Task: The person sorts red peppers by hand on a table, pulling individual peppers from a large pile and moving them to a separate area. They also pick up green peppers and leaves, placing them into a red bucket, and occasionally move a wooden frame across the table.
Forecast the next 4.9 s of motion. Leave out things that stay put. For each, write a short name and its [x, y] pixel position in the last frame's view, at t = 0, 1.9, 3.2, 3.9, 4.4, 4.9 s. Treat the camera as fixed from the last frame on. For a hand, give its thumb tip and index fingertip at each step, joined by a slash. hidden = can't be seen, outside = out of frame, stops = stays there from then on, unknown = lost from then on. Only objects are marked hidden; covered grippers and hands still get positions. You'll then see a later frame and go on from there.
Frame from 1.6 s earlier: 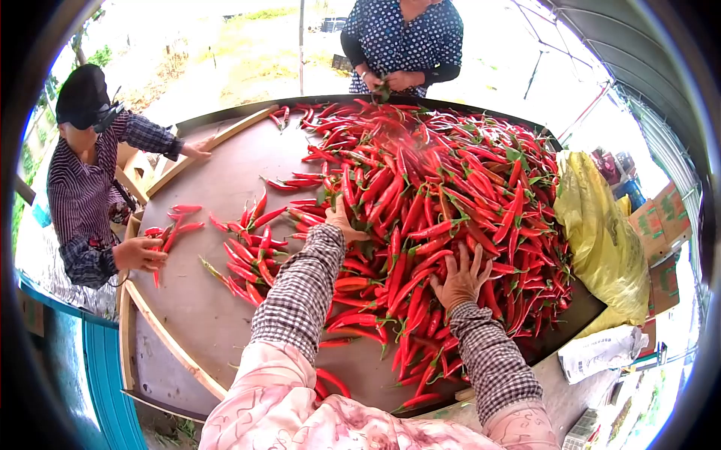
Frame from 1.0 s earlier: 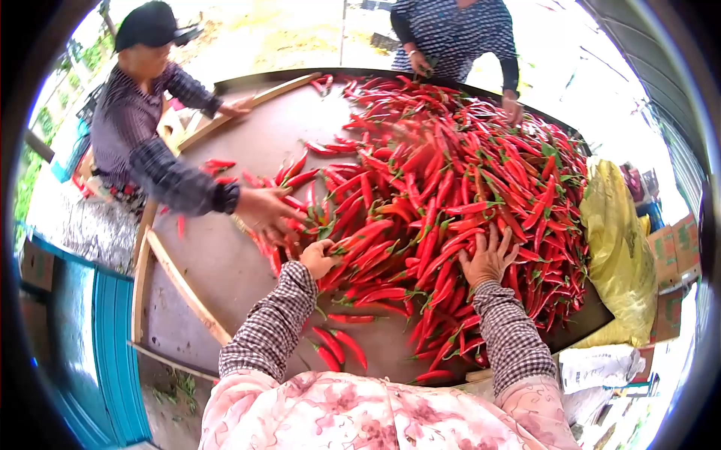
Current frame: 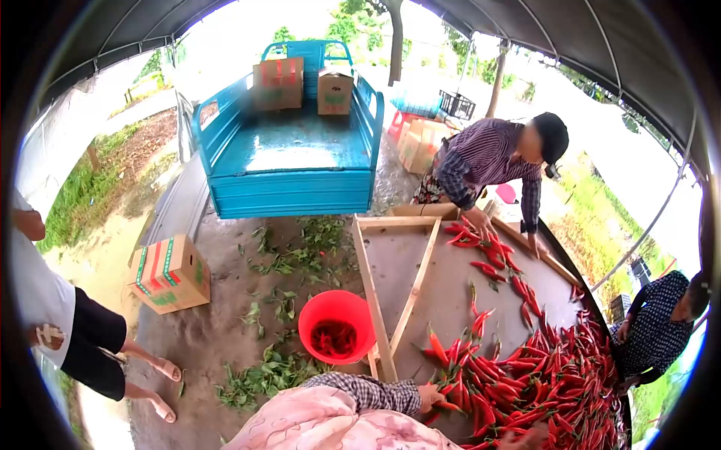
bunch of green leaves: hidden hidden [438, 394] [431, 395] [421, 372] [380, 355]
left hand: [432, 410]/[444, 406] [433, 415]/[438, 402] [424, 398]/[444, 387] [426, 405]/[432, 398] [433, 381]/[436, 375] [390, 362]/[390, 363]
right hand: [513, 429]/[543, 420] [450, 394]/[449, 391] [476, 406]/[492, 391] stops

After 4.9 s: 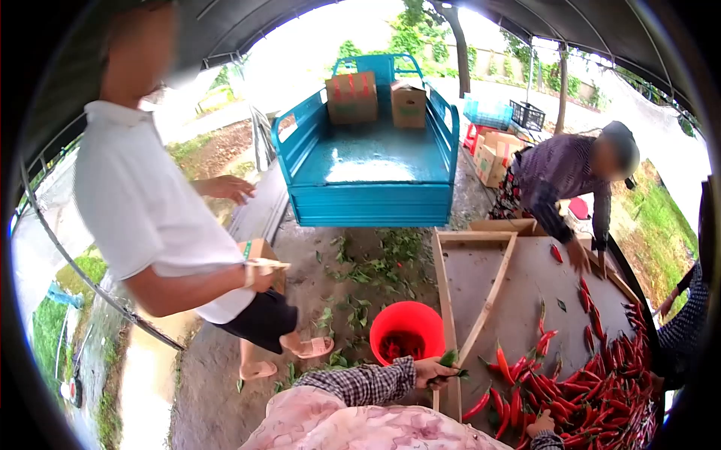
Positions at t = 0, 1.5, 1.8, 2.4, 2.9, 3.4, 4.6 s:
left hand: [456, 372]/[456, 373] [413, 328]/[409, 315] [488, 368]/[498, 354] [498, 369]/[521, 359] [534, 360]/[549, 351] [545, 358]/[554, 330] [556, 306]/[559, 302]
right hand: [529, 430]/[551, 411] [547, 415]/[555, 408] [565, 392]/[573, 396] outside outside stops

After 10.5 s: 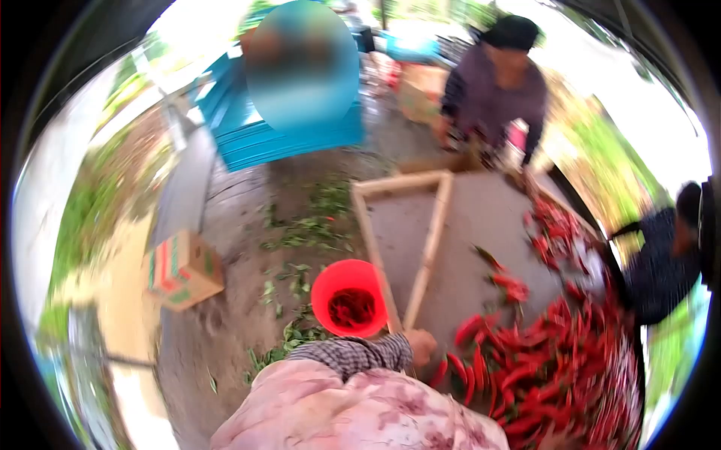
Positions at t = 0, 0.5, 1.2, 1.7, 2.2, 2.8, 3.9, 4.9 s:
bunch of red peppers: hidden [539, 353] [543, 318] [535, 272] [533, 245] [535, 255] [535, 255] hidden
bunch of red peppers: hidden hidden hidden hidden hidden [577, 350] [545, 292] [545, 278]
left hand: [423, 355]/[424, 349] [511, 387]/[528, 374] [508, 339]/[529, 329] [518, 296]/[530, 284] [527, 250]/[531, 238] [589, 379]/[599, 370] [559, 323]/[571, 316] [536, 301]/[546, 299]

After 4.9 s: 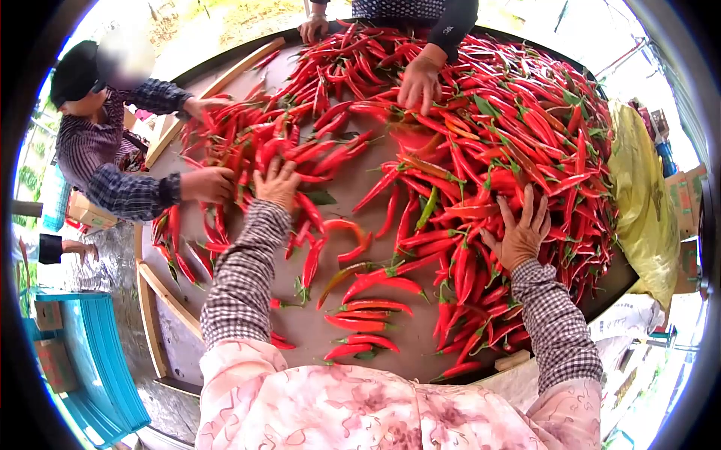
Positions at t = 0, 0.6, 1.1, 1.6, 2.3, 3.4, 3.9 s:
curved orange-red pepper: [348, 227] [348, 227] [348, 227] [378, 252] [381, 311] [395, 341] [402, 365]
bunch of red peppers: [274, 157] [226, 210] stops
left hand: [291, 198]/[294, 179] [227, 239]/[223, 225] [328, 258]/[305, 239] [377, 287]/[373, 278] [345, 352]/[373, 348] [387, 366]/[391, 364] [395, 390]/[401, 378]

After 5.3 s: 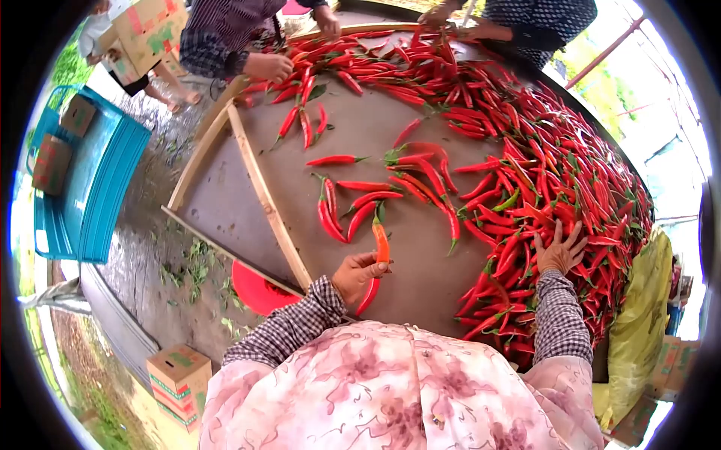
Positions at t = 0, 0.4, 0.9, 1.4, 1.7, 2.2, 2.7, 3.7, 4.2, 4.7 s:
curved orange-red pepper: [382, 242] [242, 292] [242, 289] hidden hidden hidden hidden hidden hidden hidden
handful of red peppers: [341, 205] [341, 205] [341, 205] [341, 205] [344, 201] [357, 178] [324, 108] hidden hidden hidden
left hand: [382, 265]/[388, 259] [234, 287]/[246, 289] [247, 286]/[239, 280] [383, 288]/[382, 269] [346, 230]/[336, 214] [359, 202]/[360, 167] [351, 117]/[354, 96] [397, 160]/[393, 150] [473, 194]/[475, 190] [483, 197]/[480, 194]

